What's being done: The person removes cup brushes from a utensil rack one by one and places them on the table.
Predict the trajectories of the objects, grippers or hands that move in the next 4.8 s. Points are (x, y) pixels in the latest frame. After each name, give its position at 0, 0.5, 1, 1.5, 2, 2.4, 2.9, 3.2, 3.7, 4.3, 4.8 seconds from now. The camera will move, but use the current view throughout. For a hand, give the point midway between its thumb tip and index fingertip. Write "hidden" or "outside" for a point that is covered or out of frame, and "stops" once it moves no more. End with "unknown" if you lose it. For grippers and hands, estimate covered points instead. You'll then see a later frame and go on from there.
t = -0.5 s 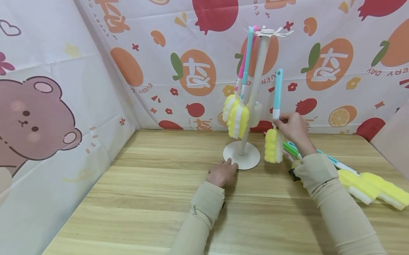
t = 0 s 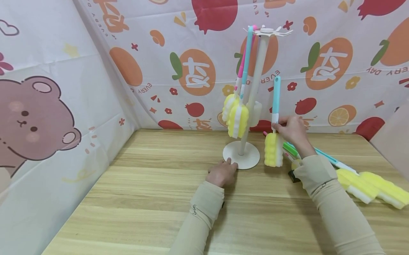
blue-handled yellow sponge cup brush: (275, 125) (274, 130) (274, 133) (273, 138) (272, 143) (272, 146) (272, 150) (272, 153) (271, 156) stops
right hand: (264, 125) (264, 129) (263, 132) (262, 137) (261, 144) (261, 147) (261, 149) (261, 153) (260, 158) stops

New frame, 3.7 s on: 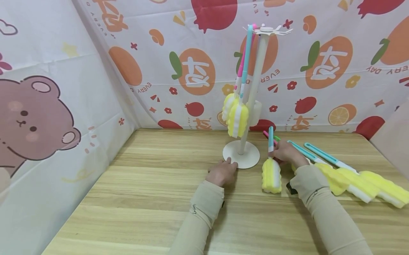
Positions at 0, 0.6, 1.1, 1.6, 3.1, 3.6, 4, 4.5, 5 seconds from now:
right hand: (260, 157) (259, 155) (260, 156) (259, 154) (263, 147) (261, 139) (260, 135) (259, 132) (257, 128)

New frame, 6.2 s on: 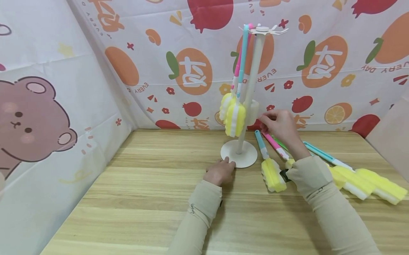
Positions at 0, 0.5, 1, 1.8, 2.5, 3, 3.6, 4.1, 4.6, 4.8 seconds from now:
right hand: (248, 118) (245, 114) (242, 109) (237, 103) (233, 99) (228, 98) (224, 96) (223, 96) stops

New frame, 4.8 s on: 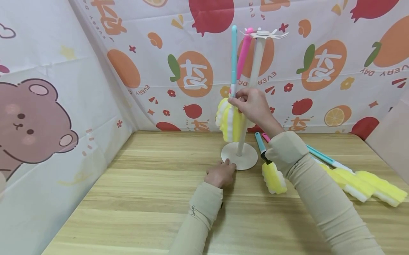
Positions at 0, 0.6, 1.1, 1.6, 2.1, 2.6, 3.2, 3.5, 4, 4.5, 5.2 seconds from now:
blue-handled yellow sponge cup brush: (233, 92) (235, 99) (241, 105) (245, 107) (248, 110) (252, 109) (259, 109) (261, 110) (264, 111) (266, 113) (273, 116)
right hand: (221, 100) (223, 106) (228, 112) (232, 114) (235, 116) (239, 116) (246, 116) (248, 116) (252, 117) (255, 118) (262, 121)

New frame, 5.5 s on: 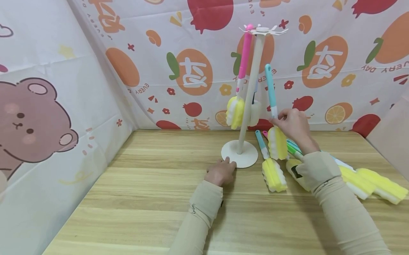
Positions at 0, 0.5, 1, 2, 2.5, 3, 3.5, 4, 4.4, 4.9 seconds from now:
blue-handled yellow sponge cup brush: (275, 116) (277, 119) (279, 123) (279, 140) (281, 146) (281, 153) (281, 156) (281, 158) (284, 158) (284, 158)
right hand: (264, 120) (267, 123) (269, 125) (270, 144) (271, 150) (274, 156) (274, 160) (273, 163) (277, 158) (280, 151)

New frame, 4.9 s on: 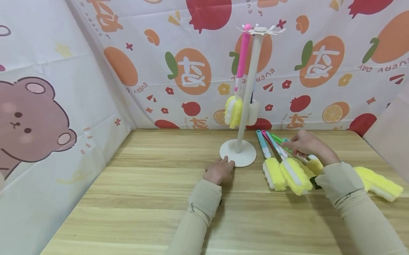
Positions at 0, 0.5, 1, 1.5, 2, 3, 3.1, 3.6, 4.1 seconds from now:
right hand: (278, 150) (274, 142) (269, 129) (269, 120) (263, 113) (253, 111) (252, 110) (250, 110) (249, 109)

